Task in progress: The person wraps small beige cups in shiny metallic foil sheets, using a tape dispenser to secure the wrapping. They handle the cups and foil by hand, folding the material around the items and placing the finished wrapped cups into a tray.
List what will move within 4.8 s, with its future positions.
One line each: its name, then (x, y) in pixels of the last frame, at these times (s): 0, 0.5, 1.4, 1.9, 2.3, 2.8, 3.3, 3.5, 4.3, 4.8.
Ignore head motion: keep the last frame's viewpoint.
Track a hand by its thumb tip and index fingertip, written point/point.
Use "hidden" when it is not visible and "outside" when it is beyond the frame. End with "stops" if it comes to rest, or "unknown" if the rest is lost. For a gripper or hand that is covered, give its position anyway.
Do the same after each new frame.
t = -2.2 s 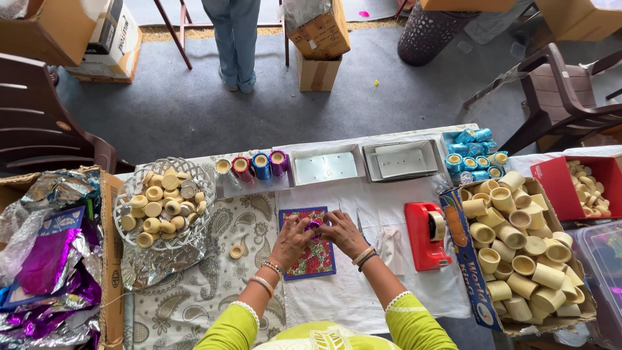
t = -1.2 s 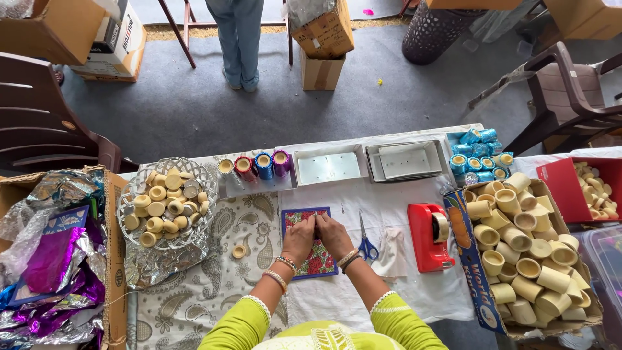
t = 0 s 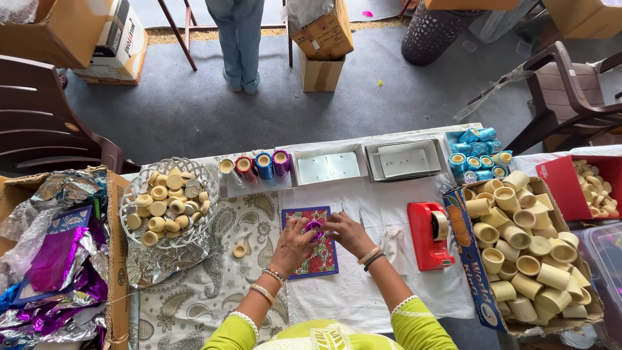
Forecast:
small round beige lid: (239, 251) (239, 251) (239, 251) (239, 251) (239, 251) (270, 243) (305, 235) (318, 230) stops
left hand: (315, 244)/(313, 233) (312, 242)/(312, 229) (309, 240)/(314, 229) (298, 236)/(312, 231) (302, 240)/(311, 231) (251, 258)/(240, 241) (307, 242)/(301, 229) (317, 240)/(315, 228) (314, 240)/(310, 227) (314, 244)/(313, 232)
right hand: (326, 232)/(323, 227) (324, 235)/(320, 230) (321, 239)/(319, 233) (322, 238)/(319, 232) (322, 237)/(319, 232) (319, 244)/(316, 231) (331, 237)/(328, 226) (327, 235)/(324, 224) (323, 233)/(321, 222) (322, 231)/(321, 222)

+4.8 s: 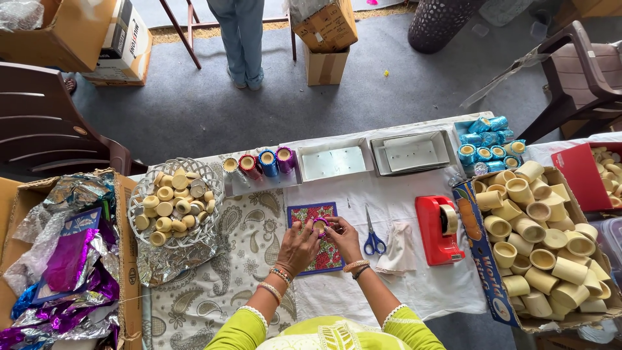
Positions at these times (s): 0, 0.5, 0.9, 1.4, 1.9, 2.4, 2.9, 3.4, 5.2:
purple foil-wrapped cup: (320, 227) (318, 229) (319, 227) (318, 227) (315, 227) (315, 229) (318, 180) (307, 156) (301, 155)
small round beige lid: (319, 227) (317, 229) (318, 226) (317, 226) (315, 226) (314, 227) (319, 177) (306, 152) (301, 149)
left hand: (317, 241)/(316, 228) (314, 221)/(311, 215) (316, 220)/(314, 220) (315, 222)/(315, 219) (301, 220)/(312, 217) (312, 241)/(303, 219) (290, 264)/(280, 239) (288, 268)/(281, 246) (115, 290)/(117, 285)
right hand: (326, 227)/(324, 219) (325, 217)/(322, 214) (322, 217)/(321, 215) (322, 223)/(319, 217) (315, 243)/(318, 215) (311, 238)/(313, 217) (310, 189)/(320, 171) (300, 163)/(310, 147) unknown

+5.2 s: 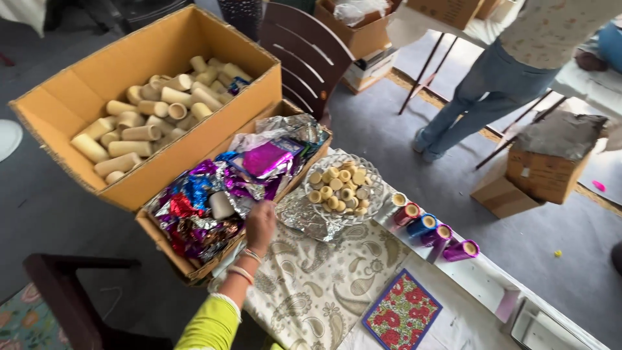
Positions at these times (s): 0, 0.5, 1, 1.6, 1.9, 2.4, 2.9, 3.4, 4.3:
blue and silver foil sheet: hidden hidden (325, 238) (372, 308) (392, 309) (389, 324) (387, 323) (392, 328) (398, 303)
left hand: (272, 209)/(275, 208) (279, 224)/(284, 222) (322, 237)/(327, 235) (369, 284)/(365, 289) (370, 287)/(363, 289) (386, 336)/(401, 309) (383, 336)/(397, 302) (382, 338)/(394, 306) (405, 289)/(402, 285)

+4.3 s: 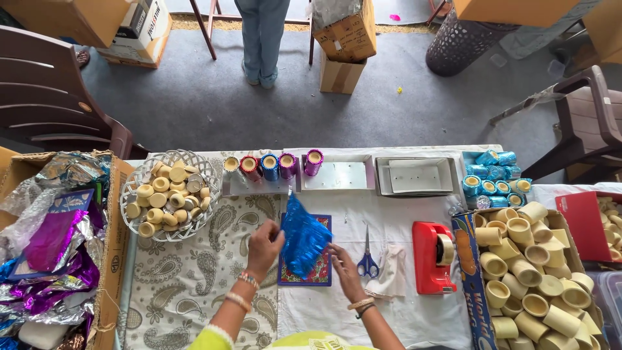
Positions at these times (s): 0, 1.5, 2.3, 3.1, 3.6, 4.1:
blue and silver foil sheet: (302, 238) (294, 250) (288, 249) (305, 247) stops
small white cloth: (389, 272) (389, 272) (389, 272) (385, 264) (397, 265) (375, 258)
left hand: (284, 234)/(278, 234) (304, 276)/(311, 256) (262, 312)/(263, 294) unknown
right hand: (332, 256)/(329, 245) (341, 255)/(343, 237) (304, 247)/(297, 232) (367, 261)/(374, 250) (394, 275)/(405, 274) (386, 255)/(381, 253)

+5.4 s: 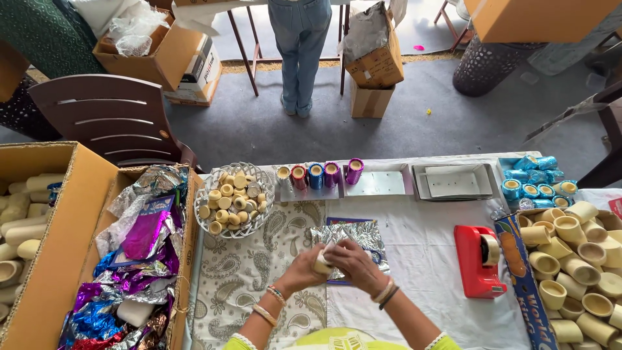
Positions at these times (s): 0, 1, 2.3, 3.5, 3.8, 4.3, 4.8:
small white cloth: (336, 249) (323, 247) (341, 255) (384, 264) (414, 255) (420, 256) (400, 249)
tall beige cup: (323, 262) (316, 256) (320, 250) (367, 259) (407, 249) (409, 248) (415, 243)
left hand: (327, 271)/(327, 248) (328, 248)/(332, 240) (333, 252)/(314, 226) (331, 287)/(329, 259) (268, 222)/(270, 220) (241, 188)/(240, 174) (238, 179)/(234, 174)
right hand: (330, 262)/(325, 255) (322, 263)/(315, 251) (349, 246)/(341, 248) (373, 261)/(384, 246) (406, 251)/(422, 242) (421, 250)/(435, 247) (399, 254)/(410, 249)

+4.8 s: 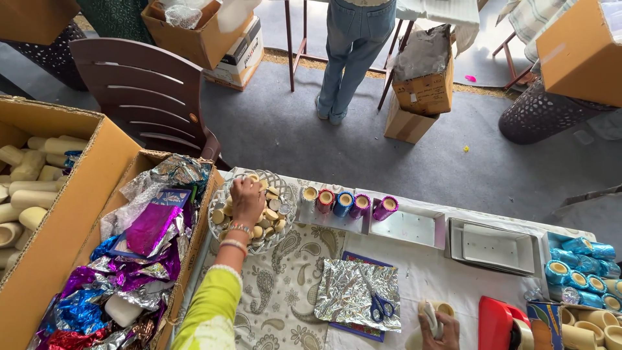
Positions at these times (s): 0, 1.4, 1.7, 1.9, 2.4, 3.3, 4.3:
small white cloth: (430, 319) (387, 312) (351, 305) (348, 313) (367, 337) (395, 336) (466, 343)
small round beige lid: hidden (277, 190) (336, 277) (336, 287) hidden hidden hidden
left hand: (265, 192)/(261, 186) (282, 197)/(277, 195) (338, 279)/(335, 273) (334, 283)/(338, 282) (362, 305)/(362, 288) (377, 327)/(382, 326) (426, 340)/(435, 333)
right hand: (422, 315)/(435, 313) (389, 306)/(393, 295) (353, 294)/(354, 282) (343, 307)/(344, 297) (360, 310)/(349, 305) (398, 315)/(400, 311) (467, 335)/(476, 324)

